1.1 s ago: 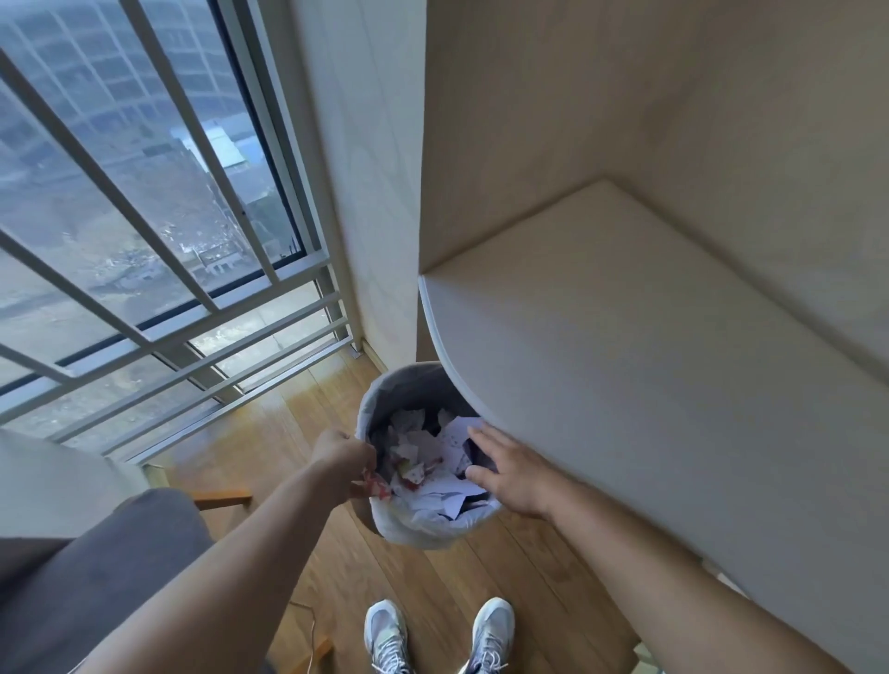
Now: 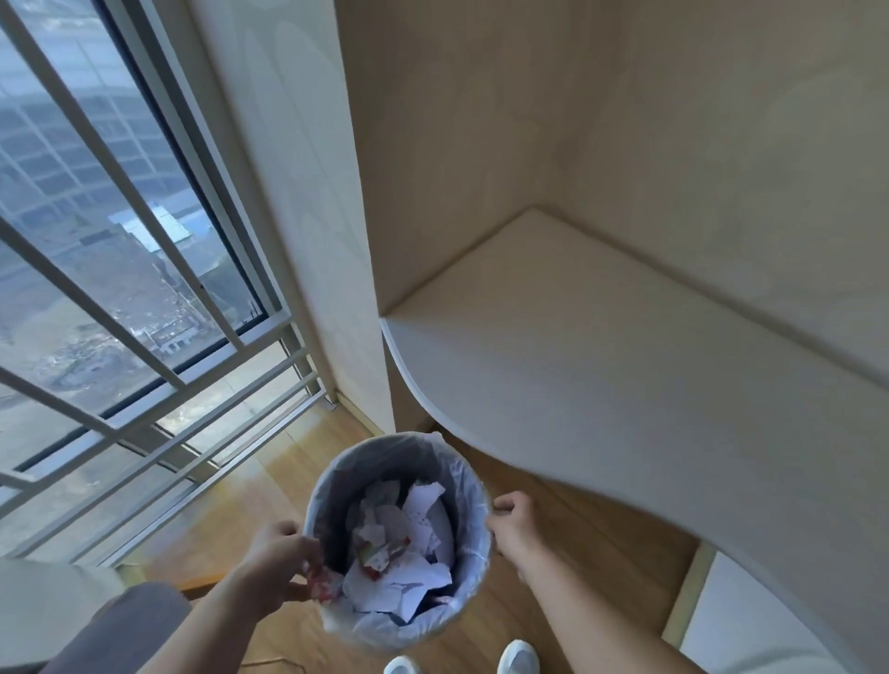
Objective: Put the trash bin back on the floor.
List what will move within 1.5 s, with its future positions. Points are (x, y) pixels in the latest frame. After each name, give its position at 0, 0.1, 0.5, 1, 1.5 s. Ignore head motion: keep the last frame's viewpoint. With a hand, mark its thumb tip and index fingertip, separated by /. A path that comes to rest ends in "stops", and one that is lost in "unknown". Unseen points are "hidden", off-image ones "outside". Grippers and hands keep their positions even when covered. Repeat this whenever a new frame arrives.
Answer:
round trash bin with white liner: (399, 539) (407, 561) (512, 661) outside outside
left hand: (315, 570)/(318, 557) (326, 579)/(327, 567) (430, 638)/(435, 624) outside/(553, 661) (584, 658)/(585, 643)
right hand: (488, 522)/(493, 510) (495, 549)/(500, 534) outside outside outside

